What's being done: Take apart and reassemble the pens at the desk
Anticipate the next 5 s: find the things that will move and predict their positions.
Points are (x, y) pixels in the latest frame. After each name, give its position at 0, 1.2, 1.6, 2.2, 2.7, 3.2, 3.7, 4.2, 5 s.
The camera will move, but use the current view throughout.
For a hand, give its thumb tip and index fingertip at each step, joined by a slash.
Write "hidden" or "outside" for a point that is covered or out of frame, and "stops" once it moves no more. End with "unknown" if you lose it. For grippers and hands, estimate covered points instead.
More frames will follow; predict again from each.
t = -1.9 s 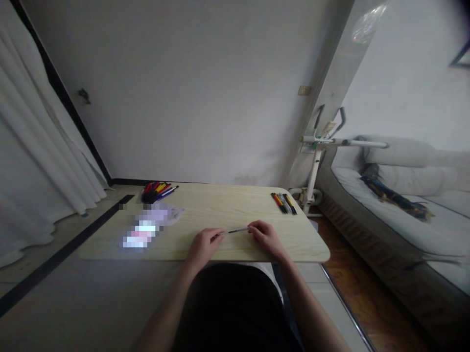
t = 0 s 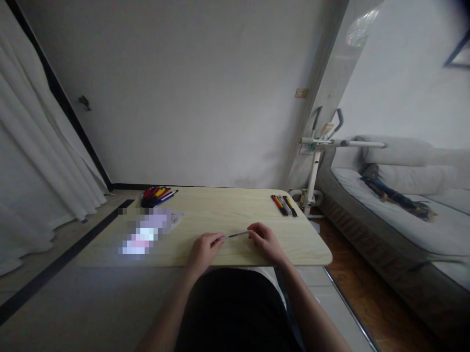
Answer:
right hand: (251, 234)/(249, 232) (252, 231)/(251, 240) (252, 230)/(252, 241) (250, 234)/(248, 237) (250, 233)/(249, 240) (249, 233)/(249, 241) (250, 232)/(251, 243) (249, 232)/(253, 244) (246, 236)/(246, 231)

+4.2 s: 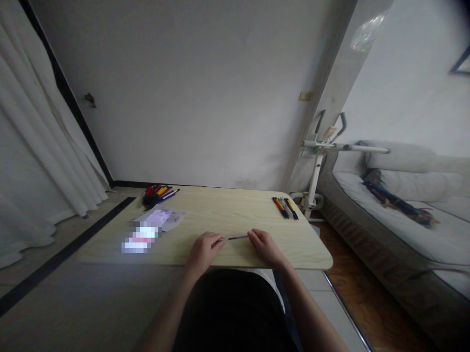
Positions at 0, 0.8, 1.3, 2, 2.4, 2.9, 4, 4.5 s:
slim clear and grey pen: (236, 238) (235, 234) (235, 235) (235, 237) (236, 238) (241, 232) (285, 200) (287, 201)
right hand: (250, 233)/(253, 245) (247, 237)/(246, 231) (248, 238)/(246, 235) (246, 241)/(243, 237) (248, 241)/(245, 238) (252, 234)/(251, 233) (292, 208)/(291, 207) (295, 209)/(294, 210)

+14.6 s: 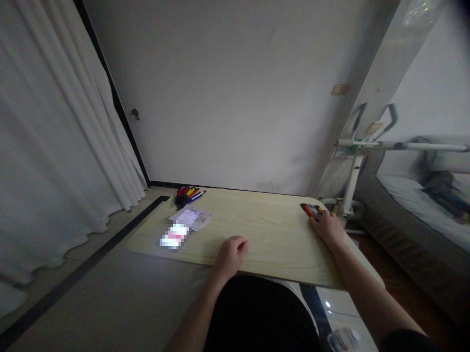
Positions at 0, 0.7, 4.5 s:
blue pen with black ends: (197, 198) (197, 198) (223, 189)
left hand: (247, 243)/(249, 250) (247, 243)/(250, 249) (220, 183)/(222, 179)
right hand: (311, 218)/(321, 213) (311, 219)/(321, 213) (259, 222)/(256, 219)

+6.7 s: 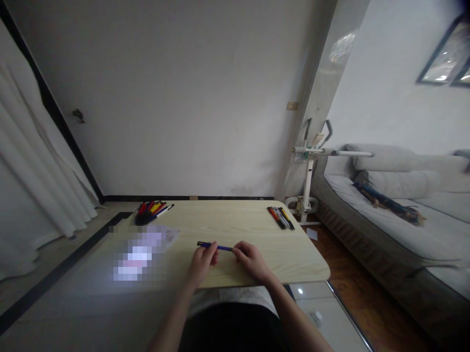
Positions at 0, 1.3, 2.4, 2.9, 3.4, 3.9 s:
blue pen with black ends: (218, 247) (215, 251) (209, 250) stops
left hand: (217, 244)/(218, 255) (218, 248)/(213, 260) (214, 244)/(210, 263) stops
right hand: (236, 249)/(234, 256) (234, 253)/(235, 262) (230, 254)/(232, 270) (230, 254)/(231, 269) (228, 254)/(226, 266) (229, 255)/(232, 269)

